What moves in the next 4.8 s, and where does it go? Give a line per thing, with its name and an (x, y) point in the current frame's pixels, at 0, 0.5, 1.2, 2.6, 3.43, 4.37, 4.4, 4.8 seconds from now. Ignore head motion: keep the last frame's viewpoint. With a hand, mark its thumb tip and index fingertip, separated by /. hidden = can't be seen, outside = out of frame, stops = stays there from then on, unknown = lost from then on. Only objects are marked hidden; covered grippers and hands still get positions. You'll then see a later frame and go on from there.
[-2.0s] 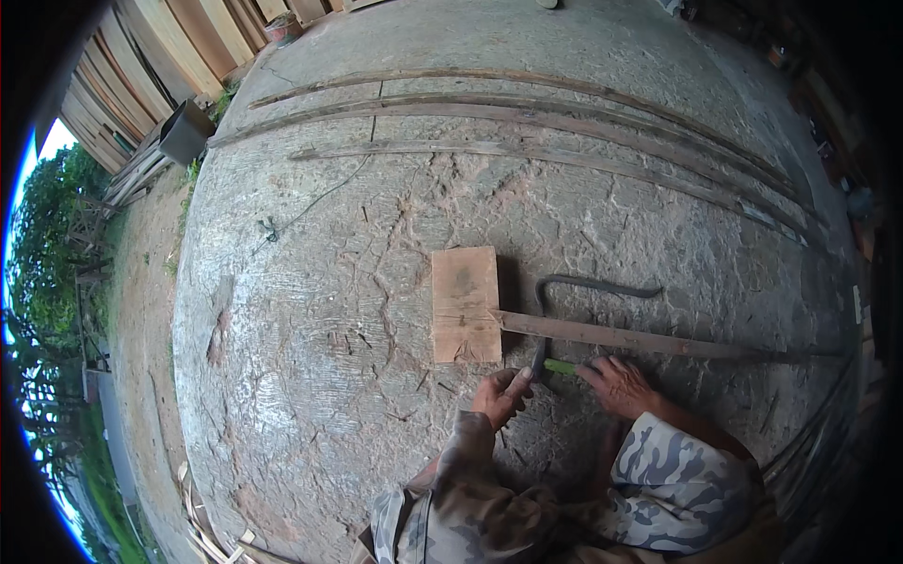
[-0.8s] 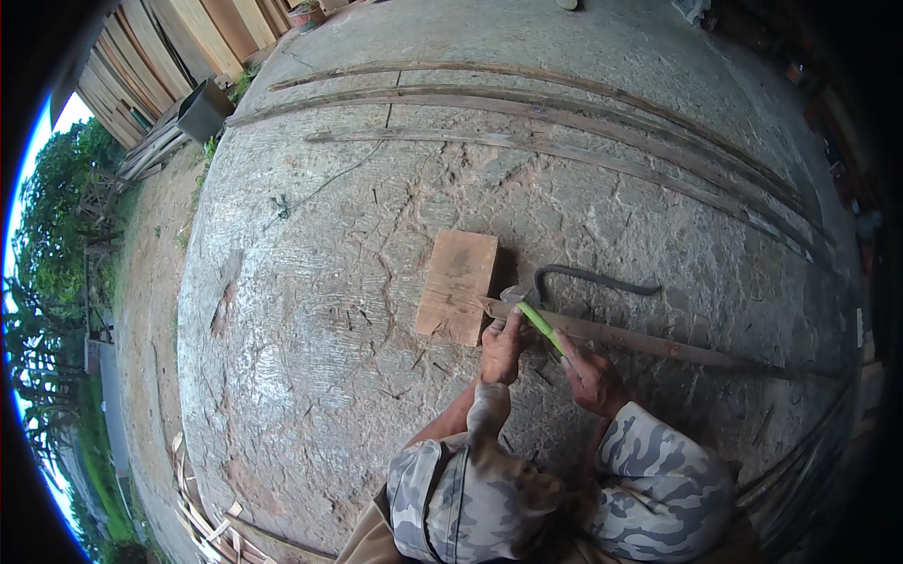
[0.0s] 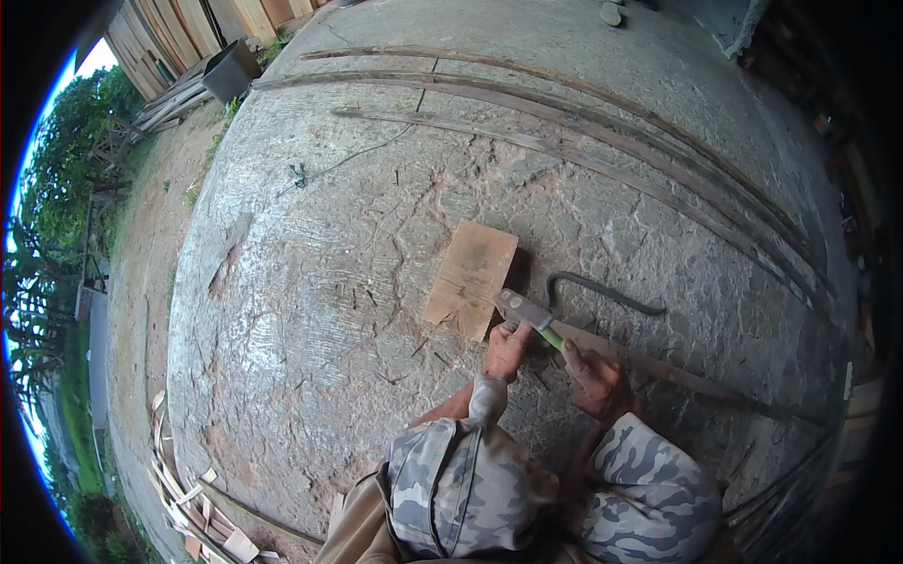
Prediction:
green-handled hammer: (550, 336) (529, 328) (626, 295) (523, 285) (518, 271) (603, 272) (614, 275) (622, 286)
rectangular wooden block: (470, 279) (470, 279) (449, 271) (452, 266) (452, 266) (456, 266) (455, 268) (459, 279)
long weathered wooden strip: (672, 374) (667, 372) (626, 359) (555, 306) (551, 305) (569, 311) (570, 312) (560, 313)
left hand: (529, 315)/(534, 325) (532, 316)/(539, 325) (463, 294)/(472, 309) (468, 290)/(470, 261) (473, 294)/(475, 265) (458, 304)/(426, 248) (452, 309)/(412, 250) (457, 338)/(412, 280)
right hand: (575, 373)/(563, 345) (568, 371)/(551, 345) (622, 355)/(632, 314) (558, 338)/(549, 293) (560, 320)/(543, 269) (608, 329)/(597, 300) (621, 330)/(609, 306) (619, 351)/(627, 329)

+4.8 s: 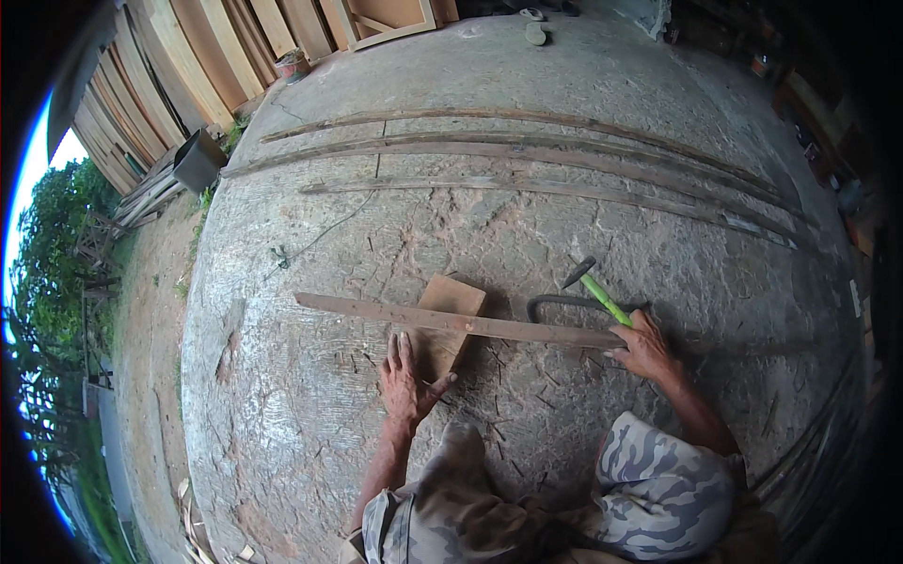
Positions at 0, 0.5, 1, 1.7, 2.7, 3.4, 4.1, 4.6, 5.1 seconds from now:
green-handled hammer: (600, 293) (474, 293) (559, 302) (514, 341) (532, 307) (595, 292) (527, 394) (537, 395) (541, 399)
rectangular wooden block: (442, 326) (447, 329) (420, 334) stops
long weathered wooden strip: (550, 334) (517, 341) (493, 333) (493, 330) (504, 331) (480, 334) (528, 323) (506, 312) (547, 306)
left hand: (455, 380)/(403, 336) (466, 348)/(468, 311) (417, 333)/(420, 314) (466, 342)/(467, 320) (460, 338)/(462, 320) (382, 337)/(383, 322) (383, 336)/(383, 306) (381, 330)/(386, 291) (417, 326)/(411, 320)
right hand: (613, 354)/(615, 332) (484, 350)/(489, 332) (579, 346)/(576, 305) (548, 377)/(530, 342) (555, 355)/(548, 315) (601, 350)/(596, 321) (581, 436)/(562, 423) (537, 425)/(521, 408) (554, 414)/(544, 393)

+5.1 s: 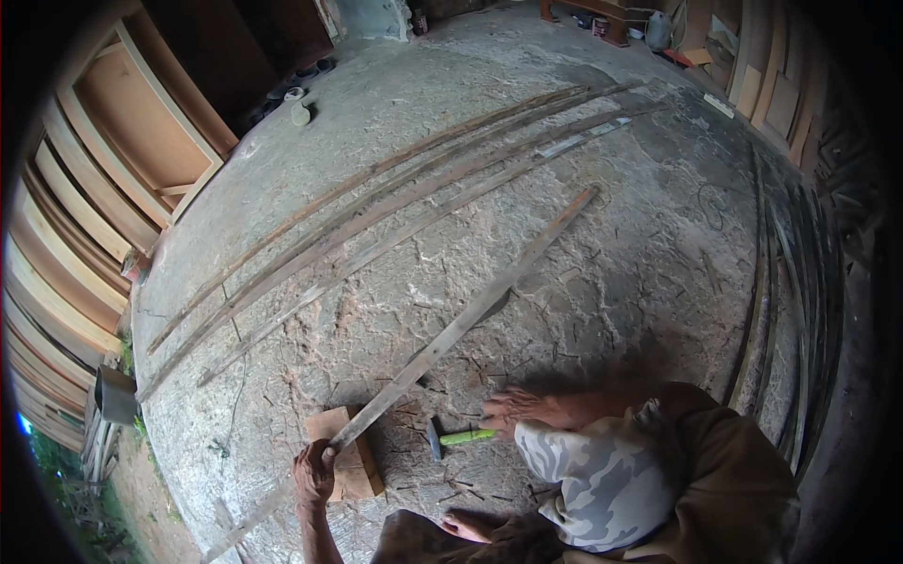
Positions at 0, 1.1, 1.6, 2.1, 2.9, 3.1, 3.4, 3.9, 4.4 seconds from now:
dark metal crowbar: (497, 306) (435, 347) (387, 391) (474, 352) (473, 389) (481, 402) (481, 378) (403, 393) (334, 453)
long weathered wooden strip: (427, 358) (395, 407) (395, 405) (390, 413) (395, 412) (397, 406) (407, 385) (402, 392) (392, 402)
left hand: (337, 447)/(332, 444) (390, 406)/(389, 407) (389, 404)/(392, 407) (391, 405)/(391, 408) (291, 496)/(297, 503) (297, 487)/(307, 498) (319, 454)/(318, 461) (326, 449)/(325, 454) (330, 449)/(328, 454)
right hand: (503, 434)/(482, 424) (481, 320)/(469, 318) (392, 353)/(398, 347) (509, 337)/(502, 324) (518, 381)/(542, 387) (524, 398)/(522, 389) (539, 381)/(513, 361) (448, 370)/(431, 366) (331, 424)/(338, 416)

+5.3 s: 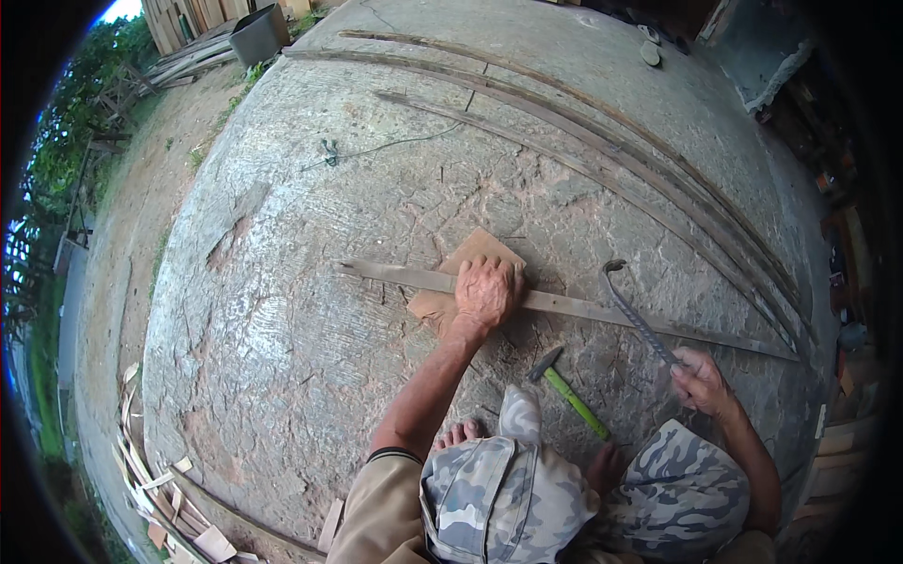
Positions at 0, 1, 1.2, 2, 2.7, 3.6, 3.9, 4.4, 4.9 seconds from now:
dark metal crowbar: (638, 323) (414, 273) (464, 276) (634, 256) stops
long weathered wooden strip: (590, 310) (615, 318) (609, 317) (636, 323) (840, 279) (670, 547) outside hidden hidden
left hand: (519, 271)/(505, 277) (578, 299)/(577, 301) (578, 307)/(580, 299) (536, 308)/(539, 291) (565, 298)/(558, 246) (540, 287)/(539, 248) (497, 269)/(494, 236) (510, 269)/(493, 237) (512, 272)/(495, 243)
right hand: (673, 374)/(661, 372) (440, 242)/(442, 238) (526, 273)/(498, 261) (620, 318)/(618, 288) (841, 383)/(853, 366) (623, 554)/(637, 561) outside (702, 404)/(706, 382) (669, 246)/(673, 219)

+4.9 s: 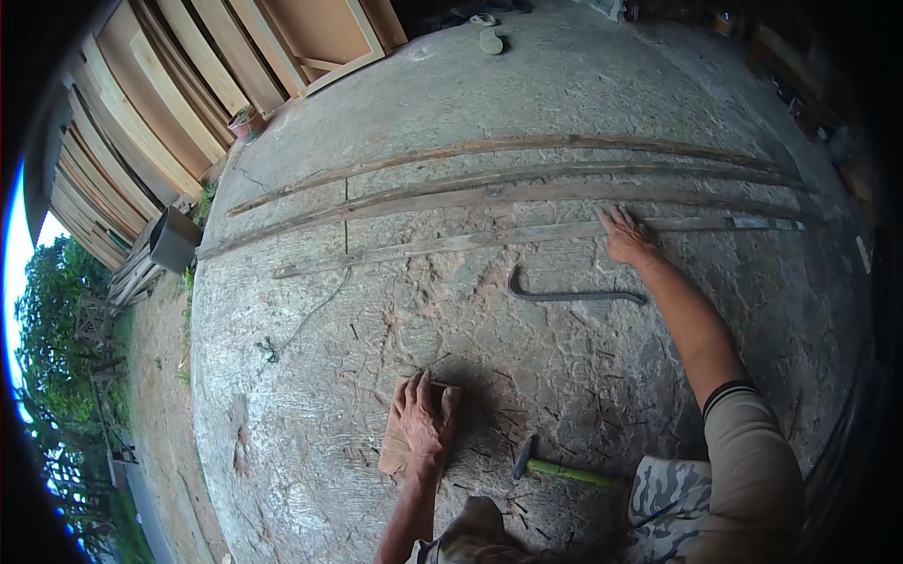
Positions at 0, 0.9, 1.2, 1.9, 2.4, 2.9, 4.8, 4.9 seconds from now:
green-handled hammer: (564, 471) (564, 471) (564, 471) (554, 465) (512, 435) (485, 429) (523, 458) (531, 462)
long wooden strip with white paint marks: (557, 231) (600, 358) (626, 420) (636, 437) (634, 439) (628, 442) (694, 421) (706, 421)
left hand: (454, 393)/(427, 373) (305, 410)/(312, 401) (407, 384)/(397, 363) (431, 399)/(418, 375) (432, 397)/(421, 392) (430, 396)/(418, 389) (431, 403)/(414, 389) (443, 412)/(428, 393)
right hand: (614, 241)/(604, 208) (752, 388)/(754, 365) (788, 399)/(788, 375) (579, 469)/(567, 455) (548, 461)/(533, 429) (541, 449)/(513, 420) (551, 464)/(531, 431) (556, 467)/(538, 433)

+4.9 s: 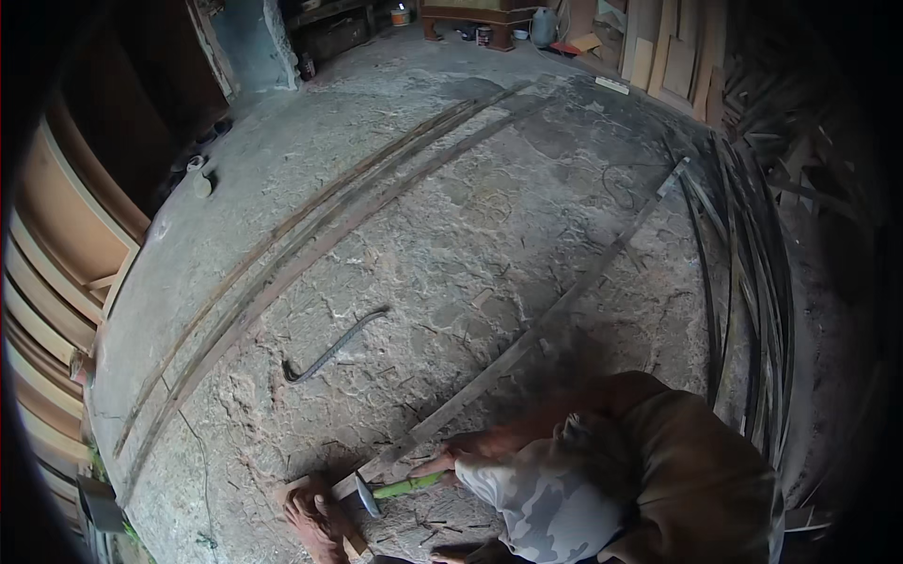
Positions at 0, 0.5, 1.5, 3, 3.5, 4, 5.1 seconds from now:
green-handled hammer: (398, 488) (428, 497) (420, 403) (399, 407) (356, 462) (336, 470) (449, 475)
long wooden strip with white paint marks: (526, 341) (523, 330) (463, 391) (308, 538) (312, 553) (312, 551) (338, 485)
left hand: (323, 498)/(305, 492) (326, 491)/(319, 478) (373, 475)/(362, 461) (305, 534)/(308, 543) (318, 529)/(320, 528) (318, 531)/(319, 526) (337, 510)/(322, 495)
right hand: (431, 475)/(389, 464) (468, 476)/(433, 463) (457, 432)/(439, 403) (428, 434)/(398, 415) (391, 471)/(345, 464) (377, 483)/(331, 471) (469, 472)/(440, 473)

